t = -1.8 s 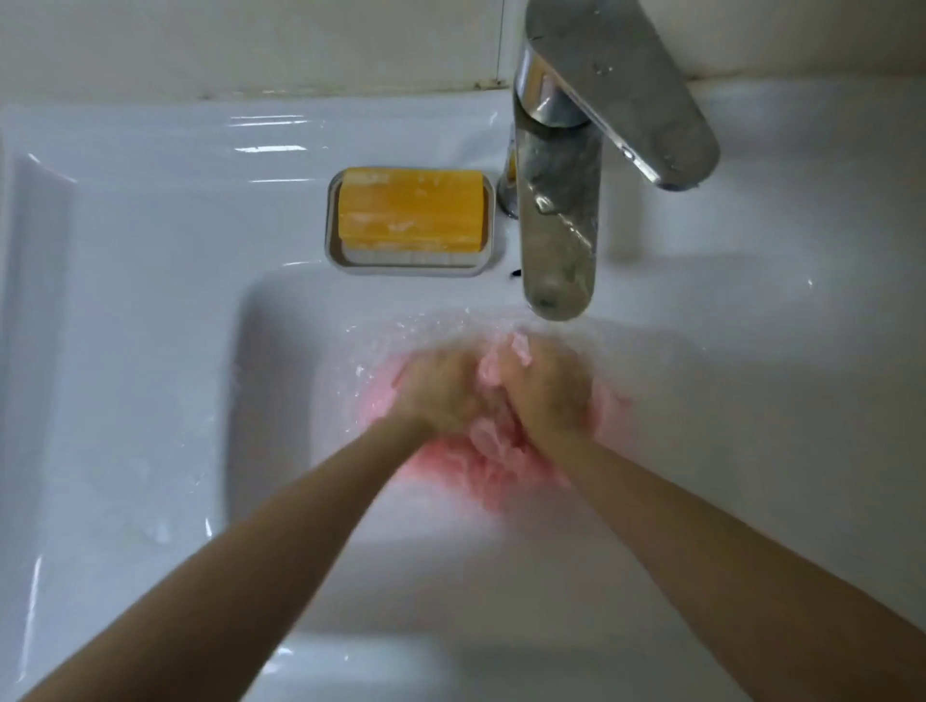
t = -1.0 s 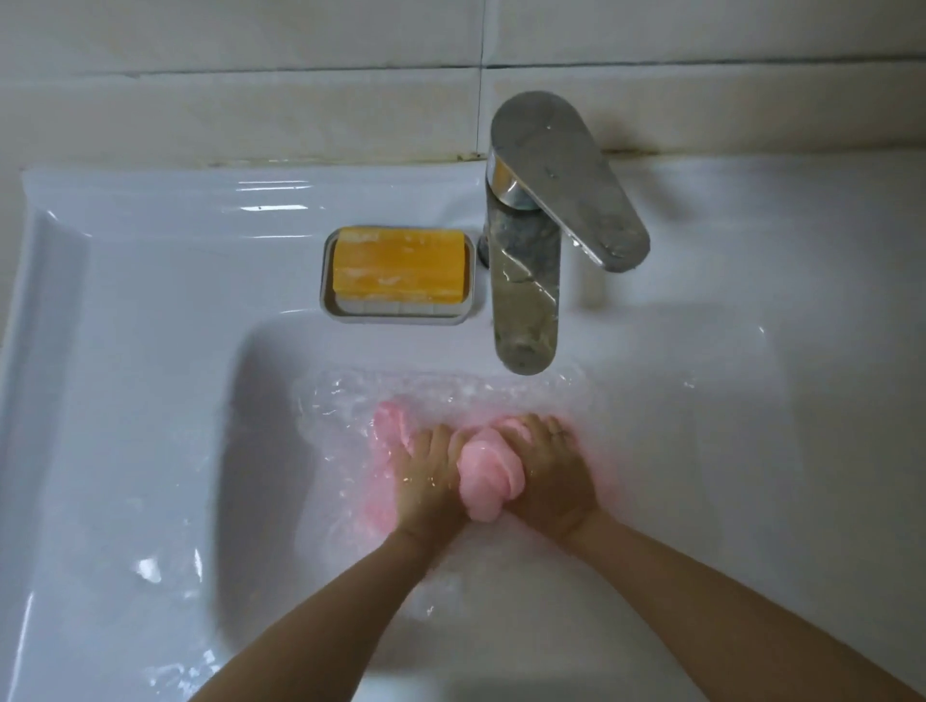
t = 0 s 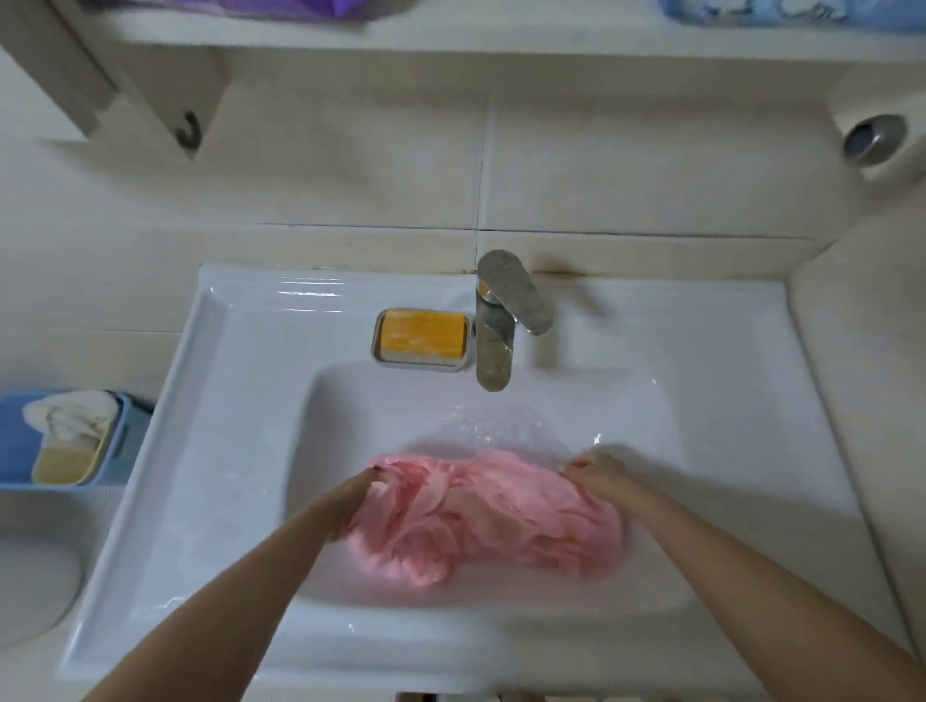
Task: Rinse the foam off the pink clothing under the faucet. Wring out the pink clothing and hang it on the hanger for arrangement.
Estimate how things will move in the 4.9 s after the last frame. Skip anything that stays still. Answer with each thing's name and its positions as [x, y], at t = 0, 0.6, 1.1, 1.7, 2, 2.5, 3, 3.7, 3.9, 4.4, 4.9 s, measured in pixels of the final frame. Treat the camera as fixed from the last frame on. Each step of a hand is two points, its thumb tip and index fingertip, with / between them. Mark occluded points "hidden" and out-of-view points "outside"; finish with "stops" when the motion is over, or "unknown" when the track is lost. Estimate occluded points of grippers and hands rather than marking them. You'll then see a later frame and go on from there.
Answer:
pink robe with gold lettering: [485, 514] [467, 494] [473, 494] [500, 571] [507, 537] [556, 489] [500, 503] [503, 546] [509, 544] [474, 469] [472, 568]
left hand: [396, 479]/[411, 491] [438, 473]/[427, 470] [437, 465]/[413, 448] [486, 520]/[500, 402] [458, 367]/[427, 410] [380, 367]/[382, 380] [246, 60]/[267, 96] [283, 436]/[400, 359] [484, 437]/[459, 390] outside [479, 55]/[451, 87]
right hand: [559, 472]/[565, 481] [523, 497]/[519, 472] [532, 454]/[547, 441] [550, 389]/[566, 373] [589, 301]/[640, 268] unknown

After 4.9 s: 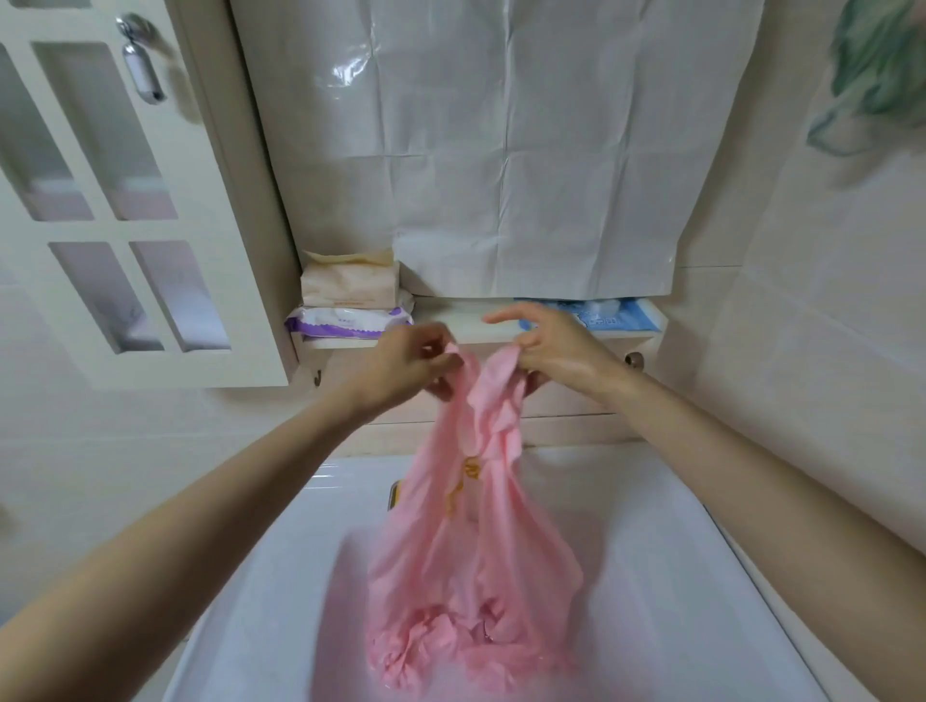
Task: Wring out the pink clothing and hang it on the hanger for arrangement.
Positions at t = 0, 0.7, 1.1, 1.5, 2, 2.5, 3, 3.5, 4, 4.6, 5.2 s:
pink robe with gold lettering: [470, 536] [480, 441] [445, 495] [465, 453] [460, 390] [469, 421] [479, 460] [441, 430] [458, 458] [469, 484] [480, 489]
left hand: [458, 361]/[452, 369] [494, 474]/[477, 452] [474, 401]/[463, 391] [481, 355]/[460, 275] [514, 444]/[505, 431] [453, 399]/[445, 384] [450, 435]/[436, 356] [477, 488]/[462, 471] [393, 443]/[421, 435] [477, 440]/[472, 395] [511, 467]/[497, 436]
right hand: [514, 363]/[488, 339] [546, 216]/[532, 195] [565, 431]/[530, 368] [502, 329]/[497, 323] [473, 258]/[458, 242] [599, 460]/[585, 420] [479, 401]/[458, 356] [435, 354]/[428, 323] [526, 473]/[524, 434] [462, 455]/[476, 403] [461, 382]/[472, 365]

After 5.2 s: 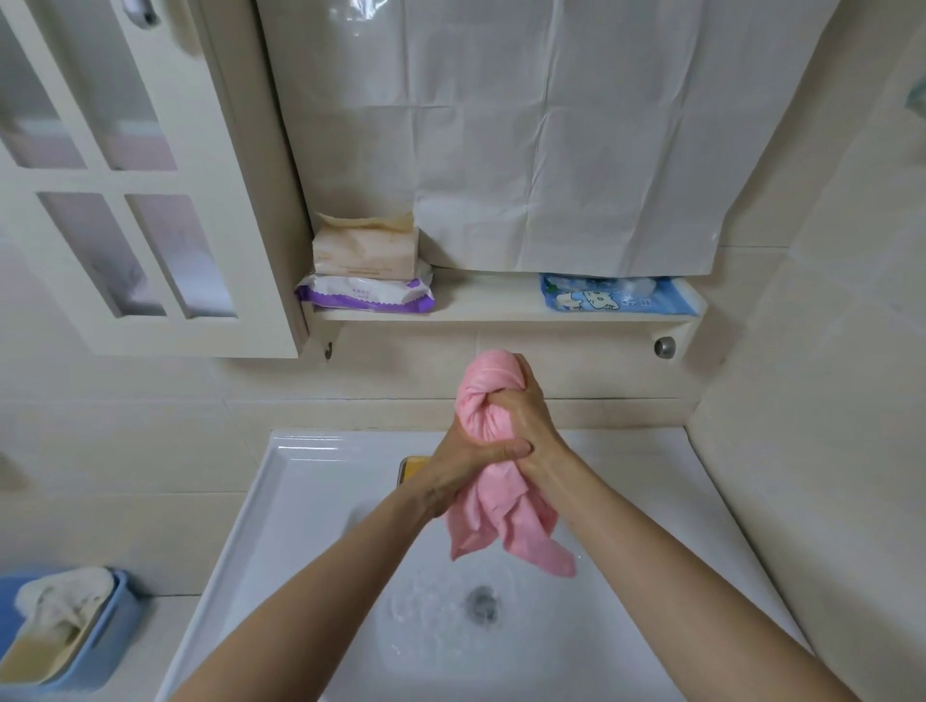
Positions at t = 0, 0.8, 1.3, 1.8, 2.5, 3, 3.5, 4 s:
pink robe with gold lettering: [499, 478] [497, 490] [488, 502] [490, 485] [471, 475] [483, 488] [477, 505] [479, 496]
left hand: [535, 457]/[517, 421] [516, 449]/[514, 424] [505, 429]/[510, 421] [513, 421]/[486, 399] [503, 438]/[495, 407] [517, 443]/[515, 420] [498, 420]/[471, 401] [508, 418]/[492, 419]
right hand: [483, 363]/[495, 345] [449, 395]/[470, 373] [457, 401]/[468, 396] [462, 384]/[469, 379] [435, 379]/[432, 360] [443, 400]/[461, 374] [471, 380]/[491, 378] [469, 367]/[489, 373]

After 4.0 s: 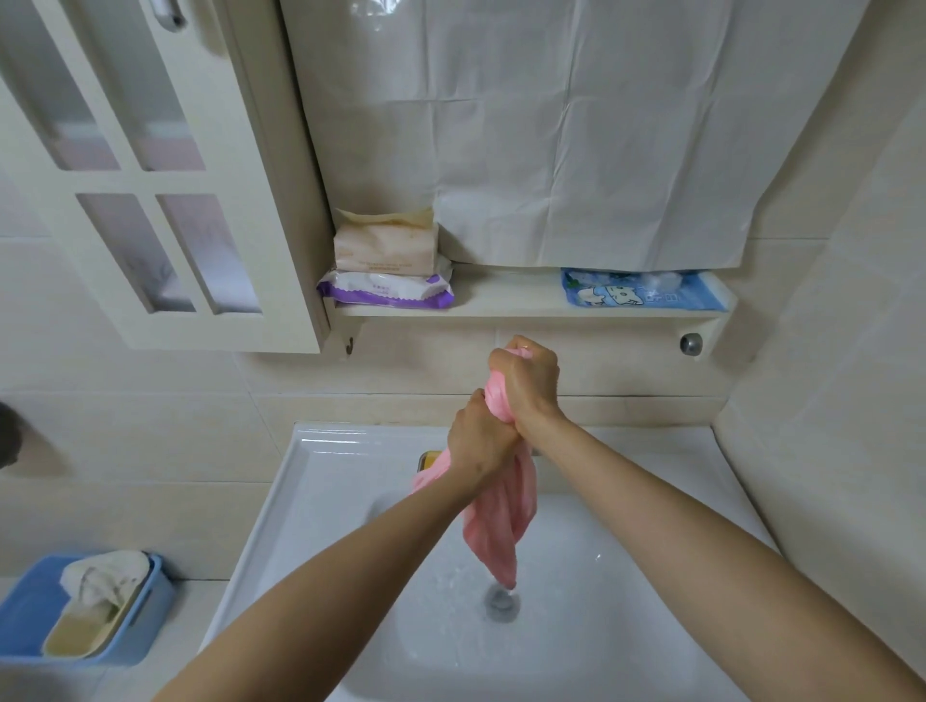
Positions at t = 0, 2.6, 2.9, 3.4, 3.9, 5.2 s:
pink robe with gold lettering: [498, 492] [503, 342] [514, 350] [504, 347] [489, 345] [470, 312]
left hand: [528, 415]/[512, 415] [540, 365]/[506, 330] [538, 476]/[536, 447] [513, 451]/[510, 444] [504, 442]/[499, 447] [504, 373]/[492, 356]
right hand: [489, 363]/[508, 369] [485, 378]/[480, 372] [476, 411]/[488, 384] [460, 401]/[462, 390] [467, 391]/[470, 371] [541, 365]/[452, 389]

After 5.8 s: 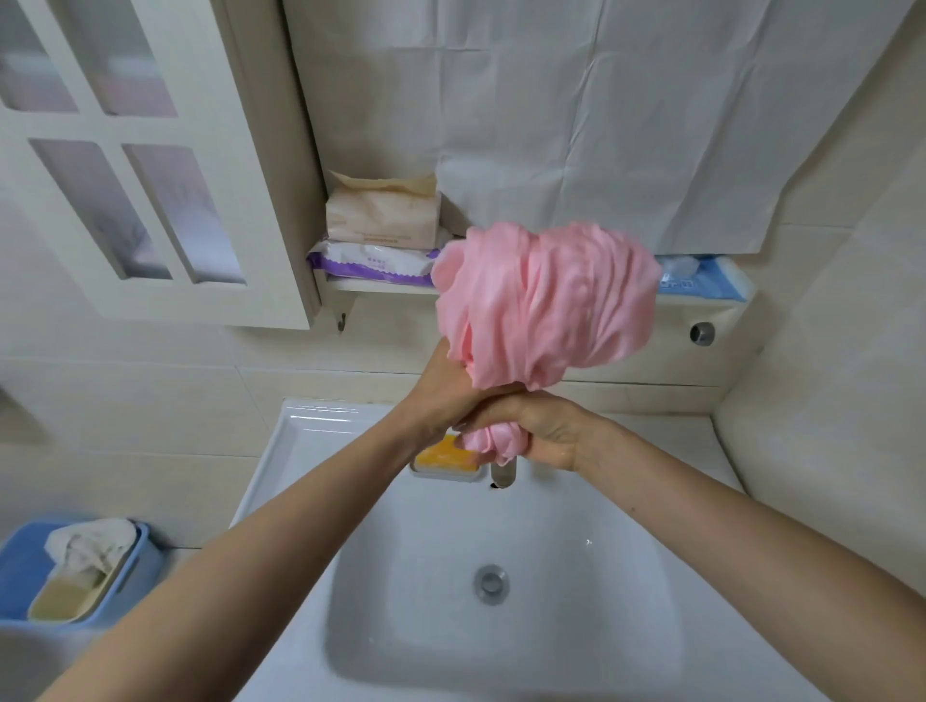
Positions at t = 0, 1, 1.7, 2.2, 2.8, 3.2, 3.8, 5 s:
pink robe with gold lettering: [535, 316] [519, 310] [496, 302] [537, 304] [649, 525] hidden hidden hidden
left hand: [520, 378]/[512, 357] [511, 400]/[499, 363] [497, 399]/[477, 387] [540, 390]/[531, 358] [638, 613]/[653, 555] unknown
right hand: [455, 439]/[454, 434] [476, 450]/[487, 443] [467, 451]/[467, 440] [462, 441]/[458, 440] [655, 553]/[668, 530] unknown

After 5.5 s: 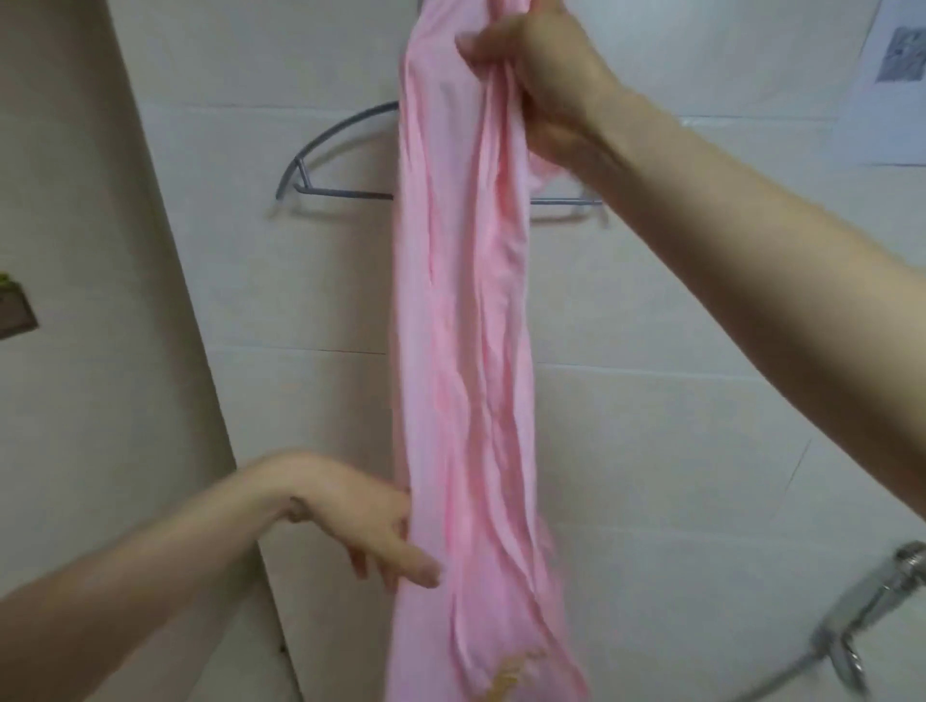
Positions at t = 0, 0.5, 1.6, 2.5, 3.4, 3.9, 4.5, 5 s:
pink robe with gold lettering: [466, 376] [434, 477] [387, 443] [368, 400] [322, 363] [356, 384] [369, 341] [410, 359]
left hand: [461, 569]/[420, 560] [384, 322]/[410, 327] [311, 352]/[295, 354] [346, 211]/[316, 239] [289, 76]/[315, 114] [229, 226]/[238, 225] [246, 146]/[249, 136] [278, 264]/[290, 266]
right hand: [466, 76]/[471, 33] [411, 335]/[412, 327] [386, 230]/[376, 223] [461, 272]/[449, 270] [314, 345]/[331, 346] [451, 254]/[453, 272] [464, 313]/[467, 332] [531, 300]/[529, 312]

